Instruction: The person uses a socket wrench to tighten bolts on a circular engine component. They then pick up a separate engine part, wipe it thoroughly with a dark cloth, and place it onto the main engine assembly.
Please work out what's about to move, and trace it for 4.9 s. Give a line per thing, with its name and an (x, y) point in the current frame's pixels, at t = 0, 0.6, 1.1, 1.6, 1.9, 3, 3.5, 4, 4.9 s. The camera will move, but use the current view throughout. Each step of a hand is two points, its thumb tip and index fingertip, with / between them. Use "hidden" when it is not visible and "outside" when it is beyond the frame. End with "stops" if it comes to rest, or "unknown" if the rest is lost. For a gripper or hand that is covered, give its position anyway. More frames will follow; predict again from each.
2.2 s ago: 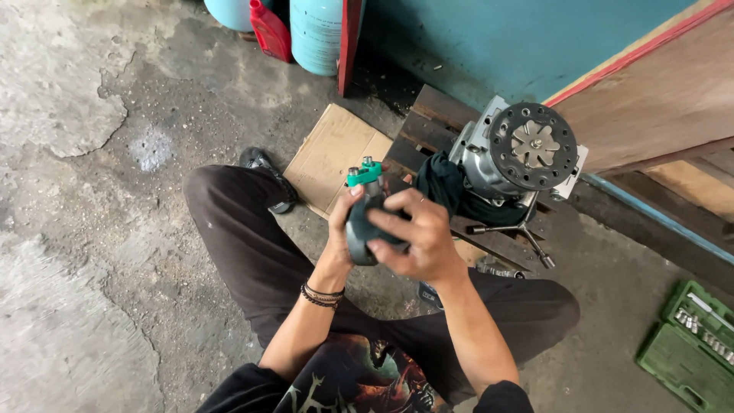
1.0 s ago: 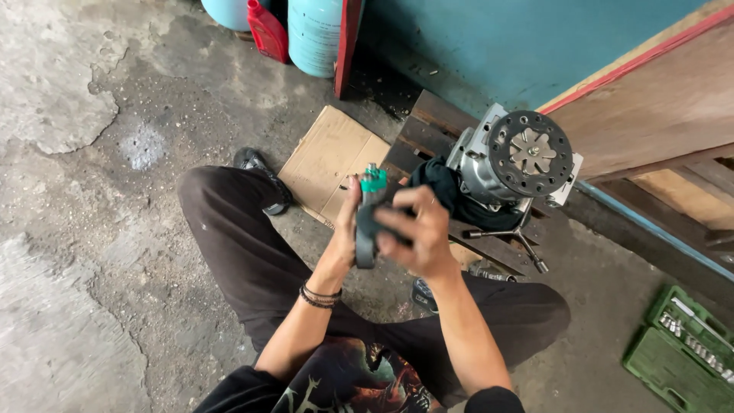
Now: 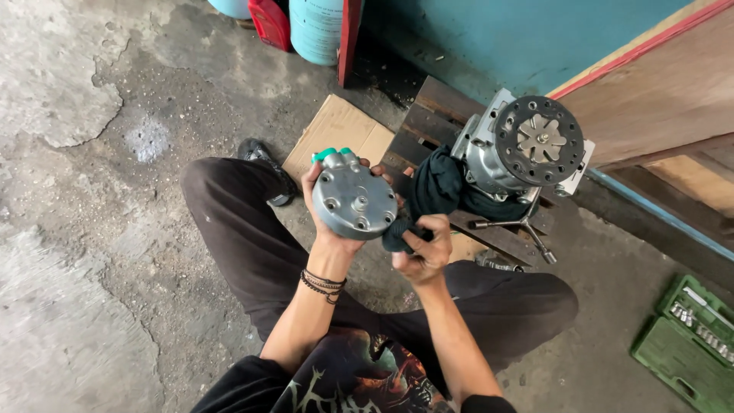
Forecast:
round silver compressor head with green port caps: (353, 201) (351, 197) (393, 189) (379, 191) (384, 199) (384, 200) stops
dark cloth: (401, 233) (403, 213) (454, 189) (441, 194) (441, 188) (426, 189) (431, 196) (416, 199) (416, 196)
left hand: (312, 159)/(368, 161) (322, 166)/(372, 156) (338, 161)/(372, 157) (352, 175)/(358, 168) (358, 175)/(361, 166) (375, 186)/(379, 177) (380, 195)/(382, 180) (390, 204)/(391, 182) (389, 207)/(392, 182)
right hand: (390, 259)/(394, 239) (407, 234)/(392, 211) (429, 192)/(444, 176) (432, 221)/(446, 189) (431, 217)/(434, 189) (402, 203)/(412, 182) (411, 217)/(420, 196) (398, 221)/(404, 191) (402, 211)/(400, 185)

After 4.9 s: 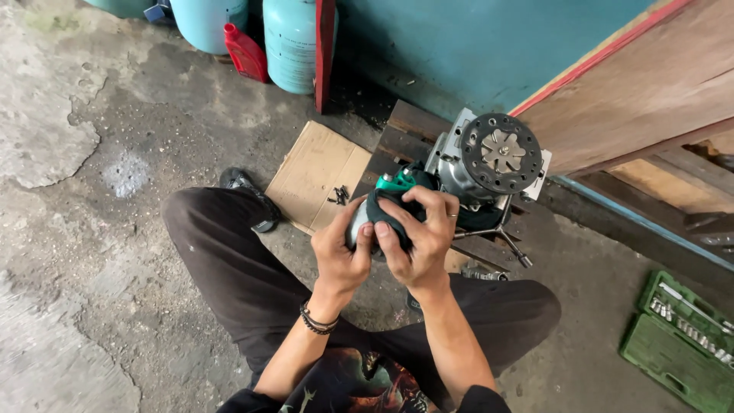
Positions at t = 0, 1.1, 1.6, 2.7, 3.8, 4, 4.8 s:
round silver compressor head with green port caps: (369, 218) (372, 225) (371, 221) (349, 224) (359, 237) (359, 235) (356, 231)
dark cloth: (393, 212) (398, 226) (393, 229) (426, 238) (402, 240) (376, 239) (381, 243)
left hand: (369, 224)/(370, 201) (388, 253)/(376, 208) (378, 246)/(367, 206) (305, 232)/(349, 162) (313, 235)/(379, 173) (315, 236)/(378, 174) (311, 216)/(385, 171)
right hand: (380, 227)/(378, 203) (381, 251)/(373, 229) (380, 243)/(384, 224) (423, 245)/(439, 231) (378, 240)/(394, 224) (355, 243)/(360, 221) (374, 243)/(380, 233)

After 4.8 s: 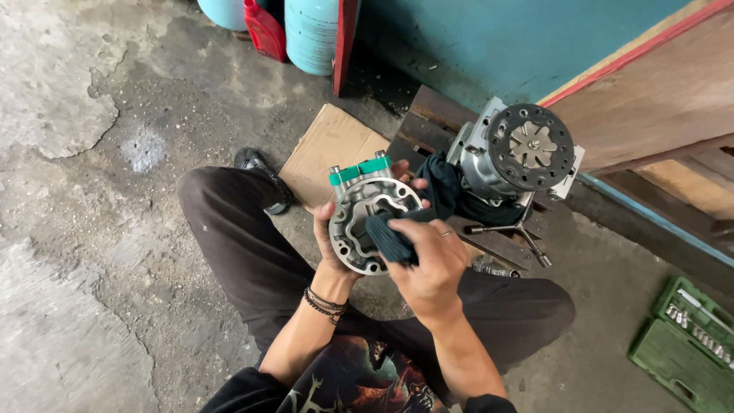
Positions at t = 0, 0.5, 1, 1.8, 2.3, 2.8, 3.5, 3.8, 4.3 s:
round silver compressor head with green port caps: (369, 221) (372, 224) (384, 215) (385, 216) (377, 233) (372, 229) (374, 230) (373, 230) (376, 236)
dark cloth: (395, 235) (381, 224) (366, 247) (364, 252) (404, 210) (465, 236) (400, 221) (399, 220) (405, 228)
left hand: (324, 204)/(401, 160) (333, 219)/(398, 163) (345, 204)/(415, 167) (346, 196)/(412, 164) (345, 203)/(385, 203) (328, 203)/(402, 165) (344, 211)/(394, 181) (366, 219)/(401, 178) (365, 227)/(401, 176)
right hand: (387, 234)/(394, 224) (375, 235)/(368, 227) (356, 252)/(353, 235) (367, 247)/(354, 237) (388, 204)/(395, 194) (461, 232)/(465, 223) (398, 216)/(391, 207) (395, 235)/(383, 207) (405, 243)/(386, 229)

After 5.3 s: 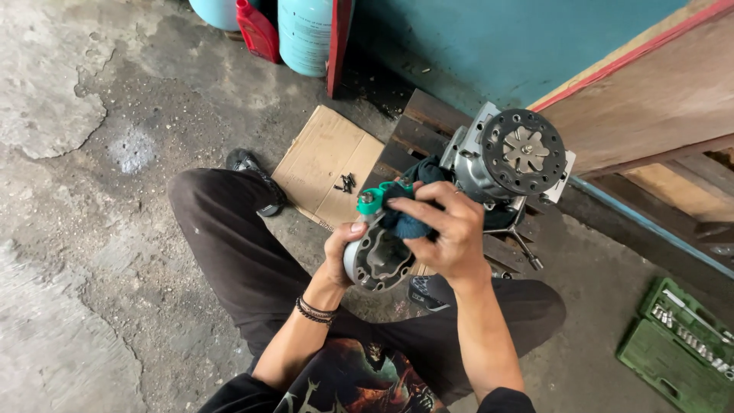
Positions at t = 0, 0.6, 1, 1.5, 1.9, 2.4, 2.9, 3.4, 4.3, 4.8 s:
round silver compressor head with green port caps: (378, 245) (372, 239) (371, 239) (361, 229) (368, 231) (366, 226) (364, 229) (373, 229) (370, 235) (371, 238)
dark cloth: (409, 218) (425, 207) (417, 212) (411, 226) (412, 260) (378, 247) (451, 235) (384, 254) (384, 251) (401, 251)
left hand: (356, 224)/(378, 231) (351, 202)/(395, 184) (337, 213)/(379, 211) (320, 205)/(388, 160) (323, 204)/(387, 159) (322, 214)/(382, 160) (320, 224)/(383, 159) (339, 237)/(388, 162) (343, 248)/(378, 167) (349, 249)/(375, 163)
right hand: (399, 221)/(391, 206) (421, 214)/(412, 195) (411, 219)/(410, 203) (407, 237)/(398, 215) (404, 276)/(398, 258) (375, 259)/(373, 244) (443, 252)/(441, 242) (383, 268)/(380, 257) (384, 267)/(376, 256) (400, 258)/(403, 249)

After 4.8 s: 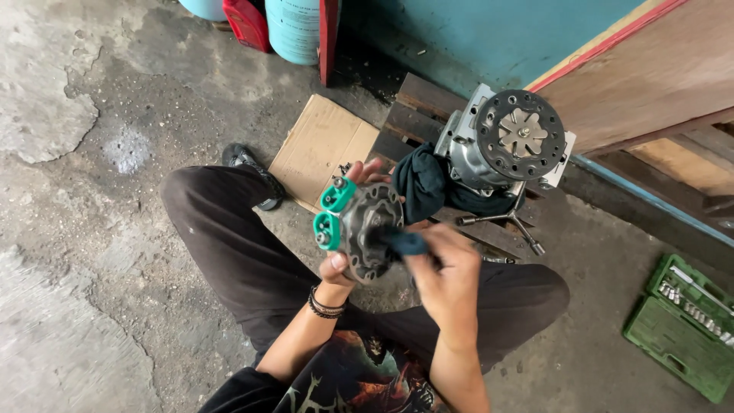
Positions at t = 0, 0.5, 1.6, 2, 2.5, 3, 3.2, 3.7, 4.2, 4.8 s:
round silver compressor head with green port caps: (367, 229) (375, 224) (376, 222) (370, 221) (372, 221) (372, 218) (363, 216) (350, 205) (363, 212) (337, 195)
dark cloth: (399, 241) (395, 224) (409, 218) (392, 223) (394, 234) (439, 241) (485, 215) (364, 229) (383, 230) (420, 195)
left hand: (345, 241)/(369, 151) (358, 233)/(375, 155) (379, 213)/(397, 174) (373, 196)/(388, 168) (360, 203)/(387, 164) (336, 199)/(388, 149) (326, 199)/(377, 149) (313, 186)/(359, 140) (318, 186)/(360, 144) (297, 173)/(341, 135)
right hand: (398, 248)/(401, 239) (391, 231)/(392, 215) (419, 227)/(416, 215) (396, 225)/(385, 213) (391, 250)/(393, 252) (453, 230)/(441, 238) (509, 215)/(502, 203) (348, 271)/(335, 261) (385, 250)/(375, 229) (419, 214)/(417, 203)

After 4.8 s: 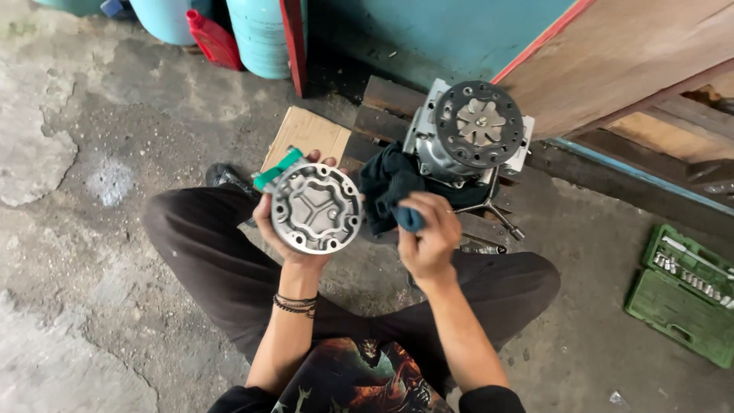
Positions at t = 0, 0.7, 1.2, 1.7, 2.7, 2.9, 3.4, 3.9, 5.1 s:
round silver compressor head with green port caps: (314, 206) (317, 191) (360, 180) (446, 190) (430, 270) (427, 269) (411, 267) (411, 244) (419, 250)
dark cloth: (396, 197) (373, 164) stops
left hand: (270, 189)/(312, 147) (264, 170)/(300, 146) (307, 146)/(341, 139) (408, 220)/(395, 187) (400, 278)/(400, 244) (397, 269)/(397, 237) (372, 251)/(377, 232) (363, 220)/(361, 208) (413, 246)/(419, 213)
right hand: (397, 216)/(394, 206) (349, 181)/(340, 139) (370, 207)/(386, 165) (487, 191)/(479, 179) (458, 262)/(446, 250) (452, 268)/(442, 254) (434, 279)/(432, 261) (437, 280)/(442, 234) (422, 276)/(435, 256)

